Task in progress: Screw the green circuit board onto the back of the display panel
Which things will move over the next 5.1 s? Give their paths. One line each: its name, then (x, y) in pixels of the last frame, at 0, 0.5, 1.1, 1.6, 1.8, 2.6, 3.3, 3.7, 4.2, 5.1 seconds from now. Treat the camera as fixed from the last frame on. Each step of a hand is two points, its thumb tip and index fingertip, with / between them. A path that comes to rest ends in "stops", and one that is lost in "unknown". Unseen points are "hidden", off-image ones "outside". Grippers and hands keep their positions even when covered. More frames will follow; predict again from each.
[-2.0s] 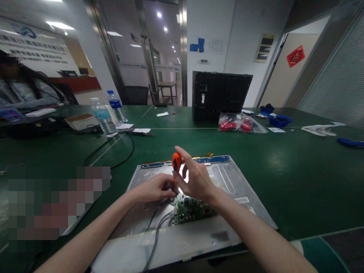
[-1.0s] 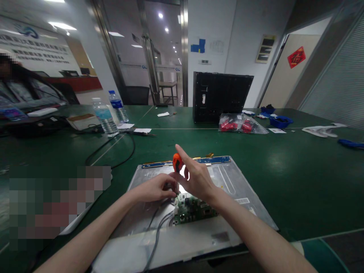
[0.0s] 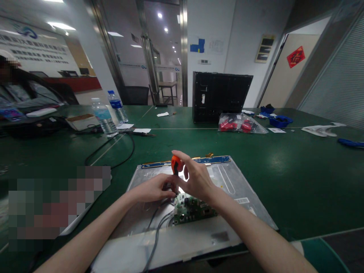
right hand: (172, 175)/(173, 153) (172, 177)/(173, 153) (174, 176)/(175, 148) (175, 175)/(175, 151) (172, 175)/(174, 152) (175, 176)/(174, 150) (175, 174)/(176, 149) (174, 174)/(175, 147) (175, 174)/(177, 146) (175, 177)/(179, 146)

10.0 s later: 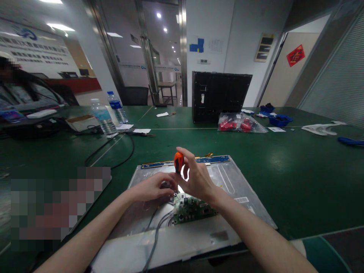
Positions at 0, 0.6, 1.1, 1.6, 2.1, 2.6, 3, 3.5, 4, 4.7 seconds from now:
orange and black screwdriver: (179, 167) (199, 159) (223, 173) (213, 175) (184, 168) (190, 174) (189, 177) (181, 188) (180, 192) (177, 193)
left hand: (174, 193)/(175, 193) (161, 193)/(162, 193) (165, 194)/(164, 200) (172, 220)/(174, 225) (173, 218)/(176, 224) (172, 219)/(178, 225) (171, 223)/(175, 227) stops
right hand: (172, 174)/(178, 148) (193, 162)/(198, 139) (214, 176)/(225, 154) (203, 179)/(213, 159) (176, 175)/(183, 151) (182, 179)/(189, 156) (179, 182)/(187, 158) (174, 195)/(178, 165) (172, 199)/(176, 169) (175, 201)/(175, 171)

